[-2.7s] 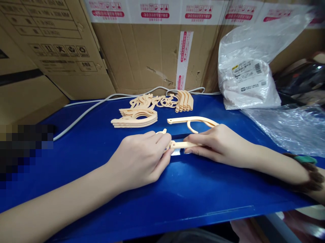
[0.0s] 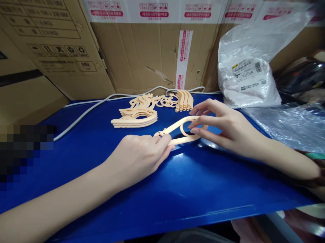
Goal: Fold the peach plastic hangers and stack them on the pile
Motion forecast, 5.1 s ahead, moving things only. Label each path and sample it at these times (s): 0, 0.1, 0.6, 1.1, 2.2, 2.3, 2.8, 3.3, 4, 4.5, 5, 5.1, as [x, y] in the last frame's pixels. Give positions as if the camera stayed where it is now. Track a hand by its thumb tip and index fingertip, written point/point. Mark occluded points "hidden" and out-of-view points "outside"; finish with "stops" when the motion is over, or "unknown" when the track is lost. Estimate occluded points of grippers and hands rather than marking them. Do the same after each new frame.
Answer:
peach plastic folding hanger: [187, 130] [187, 130] [187, 134] [193, 143] [190, 142] [190, 140] [187, 138] [187, 137] [188, 138] [188, 139] [185, 144] [185, 146]
left hand: [171, 145]/[162, 146] [172, 145]/[162, 145] [175, 150]/[165, 152] [166, 175]/[169, 176] [168, 145]/[173, 142] [162, 143]/[177, 142] [166, 153]/[181, 146] [178, 158]/[184, 150] [176, 159]/[188, 155] [174, 159]/[189, 157] [170, 144]/[168, 145] [170, 144]/[167, 146]
right hand: [196, 131]/[190, 131] [195, 131]/[190, 131] [191, 133]/[190, 138] [191, 131]/[190, 136] [197, 131]/[188, 130] [197, 131]/[188, 130] [191, 133]/[187, 130] [190, 133]/[184, 130] [192, 133]/[184, 131] [192, 133]/[185, 132] [191, 143]/[183, 141] [190, 145]/[184, 144]

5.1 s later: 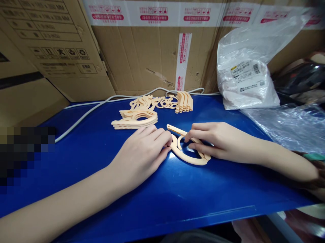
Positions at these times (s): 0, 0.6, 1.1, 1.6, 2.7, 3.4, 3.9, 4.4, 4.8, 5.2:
peach plastic folding hanger: [186, 147] [176, 159] [170, 157] [172, 147] [176, 140] [177, 141] [174, 141] [174, 141] [176, 141] [174, 137]
peach plastic hanger end piece: [148, 140] [148, 140] [148, 140] [155, 133] [179, 144] [200, 126] [194, 136] [200, 123] [193, 127] [197, 129]
left hand: [171, 145]/[168, 148] [172, 149]/[169, 146] [171, 146]/[171, 143] [153, 138]/[148, 138] [176, 147]/[180, 146] [175, 146]/[174, 140] [179, 149]/[177, 137] [179, 148]/[173, 134] [182, 161]/[183, 150] [177, 150]/[176, 151]
right hand: [190, 146]/[185, 145] [190, 170]/[184, 163] [188, 170]/[188, 168] [190, 158]/[196, 155] [195, 146]/[175, 136] [196, 147]/[196, 146] [189, 156]/[187, 155] [192, 142]/[191, 144] [195, 130]/[188, 130] [192, 133]/[195, 138]

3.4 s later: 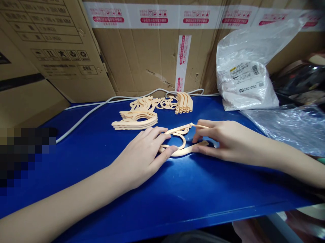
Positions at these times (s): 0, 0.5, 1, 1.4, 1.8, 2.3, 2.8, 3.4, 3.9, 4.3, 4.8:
peach plastic folding hanger: [177, 142] [174, 142] [173, 142] [175, 142] [174, 138] [172, 133] [173, 134] [176, 137] stops
peach plastic hanger end piece: [200, 127] [194, 136] [200, 124] [192, 127] [196, 129] [196, 131] [198, 131] [196, 136] [195, 138] stops
left hand: [175, 147]/[173, 140] [178, 150]/[177, 138] [178, 149]/[173, 134] [181, 162]/[183, 151] [177, 151]/[175, 152] [174, 142]/[173, 146] [173, 141]/[172, 145] [176, 148]/[178, 146] stops
right hand: [195, 147]/[196, 147] [189, 156]/[187, 156] [191, 143]/[190, 144] [195, 131]/[187, 131] [191, 134]/[194, 139] [195, 128]/[207, 142] [191, 137]/[200, 144] [192, 143]/[197, 147] [193, 144]/[193, 142] [194, 144]/[192, 139] [193, 145]/[191, 138]

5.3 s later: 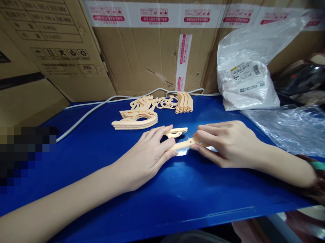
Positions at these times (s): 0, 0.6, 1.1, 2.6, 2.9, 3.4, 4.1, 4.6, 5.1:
peach plastic folding hanger: [176, 140] [177, 140] [178, 139] [179, 144] [179, 144] [175, 156] [175, 151] stops
peach plastic hanger end piece: [199, 142] [203, 143] [203, 143] [205, 149] [205, 150] [213, 171] [205, 163] [207, 169] [208, 171]
left hand: [176, 151]/[177, 147] [177, 151]/[177, 147] [177, 151]/[178, 148] [179, 155]/[177, 150] [180, 154]/[177, 151] [174, 146]/[180, 139] [171, 147]/[177, 136] [174, 145]/[175, 132] [175, 145]/[174, 132]
right hand: [194, 145]/[200, 146] [194, 146]/[206, 151] [194, 146]/[209, 150] [194, 152]/[209, 156] [194, 152]/[209, 157] [202, 185]/[226, 174] [193, 188]/[206, 168] [199, 185]/[211, 179] [199, 187]/[211, 180]

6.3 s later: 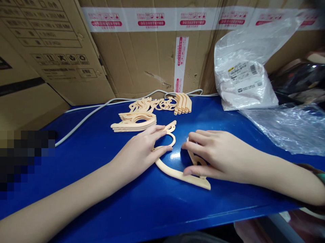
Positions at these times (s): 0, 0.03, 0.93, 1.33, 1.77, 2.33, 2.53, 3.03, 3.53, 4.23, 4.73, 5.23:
peach plastic folding hanger: [173, 157] [173, 157] [171, 154] [173, 146] [173, 145] [174, 146] [173, 147] [187, 152] [180, 153] [146, 112] [136, 116] [137, 116]
peach plastic hanger end piece: [197, 160] [194, 160] [185, 167] [182, 154] [183, 150] [180, 151] [179, 153] [195, 152] hidden hidden hidden hidden
left hand: [171, 147]/[172, 133] [171, 147]/[172, 133] [165, 139]/[171, 133] [167, 141]/[173, 135] [169, 143]/[173, 135] [165, 141]/[176, 135] [161, 139]/[174, 134] [169, 149]/[178, 133] [184, 178]/[176, 132] [144, 118]/[143, 92] [134, 123]/[135, 101] [135, 125]/[136, 103]
right hand: [184, 174]/[193, 158] [183, 180]/[192, 161] [193, 178]/[181, 173] [194, 159]/[186, 158] [192, 151]/[183, 147] [190, 149]/[184, 144] [192, 147]/[184, 143] [191, 143]/[188, 137] [194, 167]/[172, 147] [190, 135]/[185, 128] [189, 144]/[183, 137] [188, 144]/[182, 135]

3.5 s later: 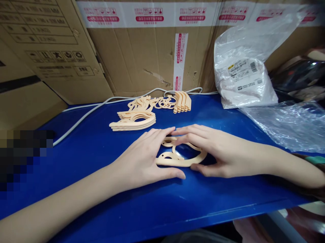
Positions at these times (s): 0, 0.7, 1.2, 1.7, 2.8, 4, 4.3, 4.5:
peach plastic folding hanger: [180, 151] [145, 110] [135, 114] [135, 114] [136, 115] [133, 116] stops
left hand: [184, 177]/[176, 130] [143, 117]/[142, 89] [133, 121]/[134, 99] [134, 124]/[135, 101] [134, 123]/[135, 103] [169, 150]/[174, 133] [167, 150]/[172, 133] [166, 149]/[172, 134]
right hand: [195, 165]/[172, 146] [190, 133]/[185, 126] [189, 143]/[183, 135] [188, 142]/[182, 133] [188, 142]/[181, 134] [187, 139]/[181, 132] [177, 115]/[174, 113] [163, 104]/[161, 104]

